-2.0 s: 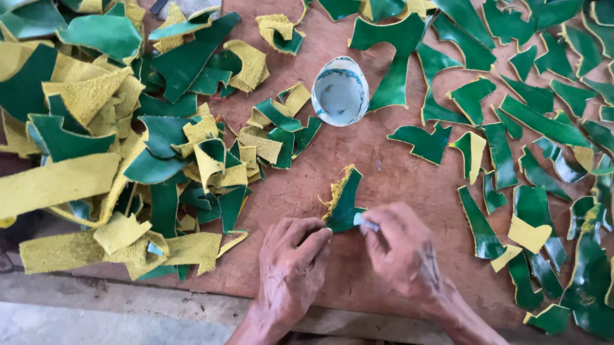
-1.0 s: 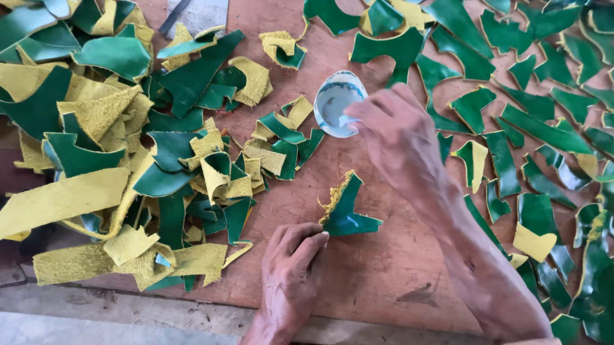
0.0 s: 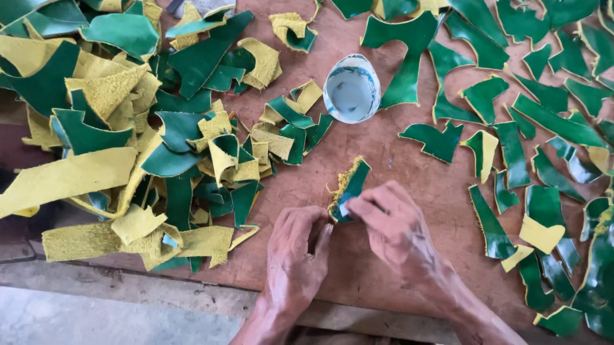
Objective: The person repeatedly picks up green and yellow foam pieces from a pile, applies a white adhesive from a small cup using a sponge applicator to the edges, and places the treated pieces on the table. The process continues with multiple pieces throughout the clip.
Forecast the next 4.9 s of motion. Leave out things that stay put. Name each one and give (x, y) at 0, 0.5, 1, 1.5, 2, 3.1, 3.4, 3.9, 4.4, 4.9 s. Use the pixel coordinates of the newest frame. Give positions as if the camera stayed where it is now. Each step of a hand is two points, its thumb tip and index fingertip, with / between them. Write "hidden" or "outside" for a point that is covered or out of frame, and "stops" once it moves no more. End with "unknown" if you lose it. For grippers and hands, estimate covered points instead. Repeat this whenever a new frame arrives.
small pale blue sponge applicator: (346, 208) (345, 220) (353, 217) (369, 208) (345, 203) (384, 196) (350, 222) (359, 230) (350, 224) (361, 224)
left hand: (327, 230)/(324, 217) (315, 230)/(319, 199) (334, 234)/(324, 203) (333, 232)/(323, 206) (333, 232)/(323, 212) (337, 237)/(328, 211) (321, 238)/(326, 209) (340, 237)/(327, 209) (332, 235)/(332, 207) (336, 234)/(333, 207)
right hand: (361, 220)/(345, 207) (366, 230)/(345, 211) (357, 224)/(357, 212) (369, 218)/(371, 207) (356, 203)/(347, 196) (377, 203)/(384, 195) (350, 232)/(354, 218) (377, 239)/(365, 224) (355, 234)/(353, 217) (375, 242)/(356, 224)

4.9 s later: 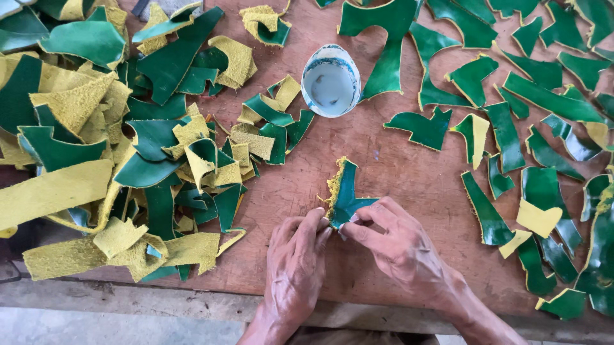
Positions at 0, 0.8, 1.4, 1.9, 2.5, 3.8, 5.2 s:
small pale blue sponge applicator: (350, 221) (344, 222) (344, 217) (377, 190) (346, 220) (381, 205) (388, 236)
left hand: (325, 233)/(320, 207) (330, 231)/(321, 203) (333, 231)/(323, 203) (338, 232)/(321, 203) (328, 237)/(313, 203) (327, 235)/(307, 202) (326, 235)/(320, 196)
right hand: (366, 238)/(345, 222) (358, 228)/(347, 213) (349, 221)/(354, 209) (377, 195)/(384, 185) (357, 223)/(351, 211) (381, 210)/(388, 201) (391, 244)/(394, 229)

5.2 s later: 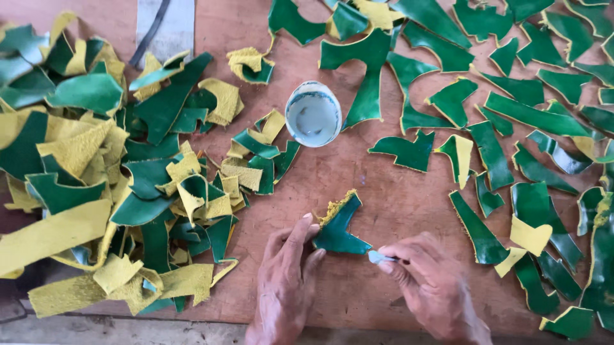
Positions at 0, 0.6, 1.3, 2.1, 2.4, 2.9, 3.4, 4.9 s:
small pale blue sponge applicator: (378, 257) (391, 271) (387, 276) (388, 267) (382, 269) (374, 270) (414, 272) (359, 183)
L-shaped green piece with frayed yellow edge: (339, 230) (359, 232) outside outside outside outside outside hidden
long tapered green piece: (168, 101) (168, 101) (168, 101) hidden hidden (178, 70) (284, 203) (329, 230)
left hand: (319, 257)/(309, 220) (332, 254)/(339, 209) (342, 18)/outside (337, 2)/outside (226, 86)/(212, 85) (176, 114)/(140, 47) (270, 246)/(256, 203) (323, 257)/(308, 220)
right hand: (382, 264)/(383, 250) (389, 274)/(401, 262) (385, 277)/(401, 267) (387, 267)/(403, 260) (383, 270)/(391, 260) (378, 270)/(384, 259) (415, 275)/(430, 261) (364, 188)/(363, 177)

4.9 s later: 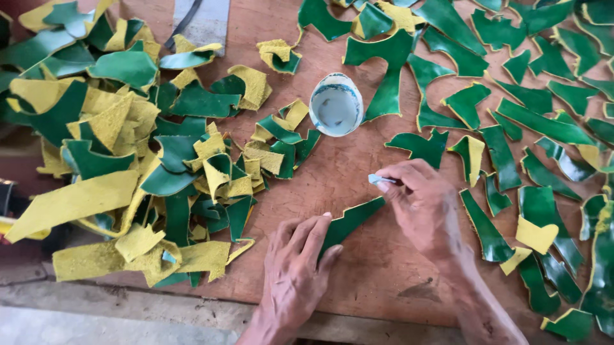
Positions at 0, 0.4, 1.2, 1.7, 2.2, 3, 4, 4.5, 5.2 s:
small pale blue sponge applicator: (377, 179) (389, 184) (364, 171) (322, 236) (350, 127) (329, 240) (326, 236) (328, 245) (380, 156)
long tapered green piece: (347, 222) (337, 218) (338, 216) (330, 208) (330, 208) (330, 208) (330, 208) (330, 208) (334, 212)
left hand: (338, 250)/(327, 212) (322, 264)/(320, 215) (338, 266)/(322, 212) (284, 240)/(267, 215) (299, 242)/(288, 216) (289, 235)/(277, 210) (286, 236)/(280, 213) (297, 241)/(285, 208) (316, 241)/(303, 193)
right hand: (381, 185)/(381, 174) (391, 188)/(394, 178) (358, 182)/(359, 172) (335, 228)/(326, 217) (361, 134)/(354, 127) (347, 236)/(331, 226) (336, 227)/(331, 219) (337, 247)/(332, 237) (377, 160)/(381, 156)

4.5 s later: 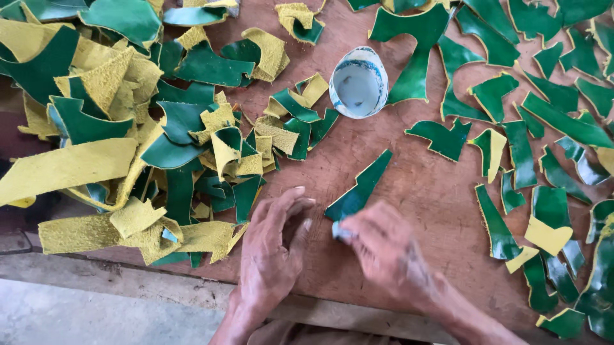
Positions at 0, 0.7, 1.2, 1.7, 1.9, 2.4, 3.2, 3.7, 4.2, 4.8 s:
small pale blue sponge applicator: (340, 230) (404, 141) (360, 205) (348, 239) (389, 155) (369, 177) (399, 132) (342, 246) (393, 148) (419, 156)
long tapered green piece: (357, 192) (364, 197) (362, 193) (367, 188) (363, 198) (364, 194) (365, 195) (365, 195) (359, 199) (370, 188)
left hand: (307, 223)/(300, 186) (326, 225)/(321, 173) (327, 224)/(320, 174) (328, 222)/(323, 173) (326, 223)/(323, 175) (322, 222)/(320, 171) (325, 225)/(322, 174) (324, 226)/(323, 177) (320, 226)/(319, 177) (359, 222)/(344, 165)
right hand: (347, 232)/(345, 222) (400, 145)/(406, 141) (366, 210)/(367, 200) (356, 247)/(357, 237) (387, 156)/(392, 147) (371, 180)/(376, 170) (398, 135)/(406, 130) (348, 251)/(350, 240) (393, 151)/(399, 142) (418, 160)/(425, 154)

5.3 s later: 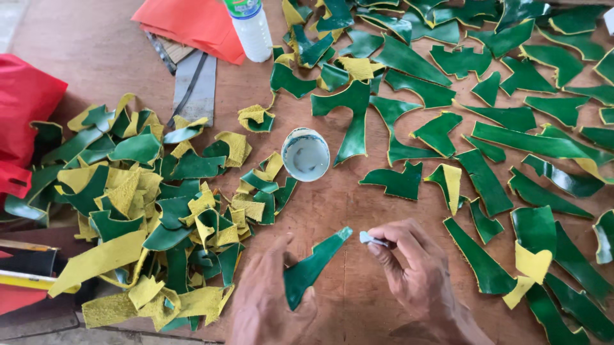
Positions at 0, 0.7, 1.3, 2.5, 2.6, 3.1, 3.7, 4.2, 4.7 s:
small pale blue sponge applicator: (368, 238) (372, 251) (370, 250) (358, 239) (357, 240) (355, 235) (350, 236) (345, 236) (352, 235)
long tapered green piece: (313, 268) (350, 34) (374, 51) (378, 37) stops
small curled yellow and green piece: (256, 119) hidden hidden (251, 132) (246, 140) (237, 164) (224, 168) stops
broad notched green piece: (197, 166) (197, 166) (197, 166) (197, 166) (197, 166) (197, 166) (197, 166) (182, 167) (266, 249)
left hand: (309, 292)/(287, 228) (352, 46)/outside (358, 47)/(387, 5) (256, 149)/(249, 136) (246, 154)/(247, 136) (255, 203)/(254, 177) (168, 222)/(153, 199) (151, 179)/(168, 159) (262, 248)/(248, 217)
right hand: (370, 243)/(374, 231) (373, 258)/(382, 246) (370, 253)/(380, 243) (362, 244)/(364, 233) (361, 243)/(364, 232) (359, 240)/(361, 230) (354, 239)/(356, 228) (348, 239)/(350, 227) (355, 238)/(358, 228)

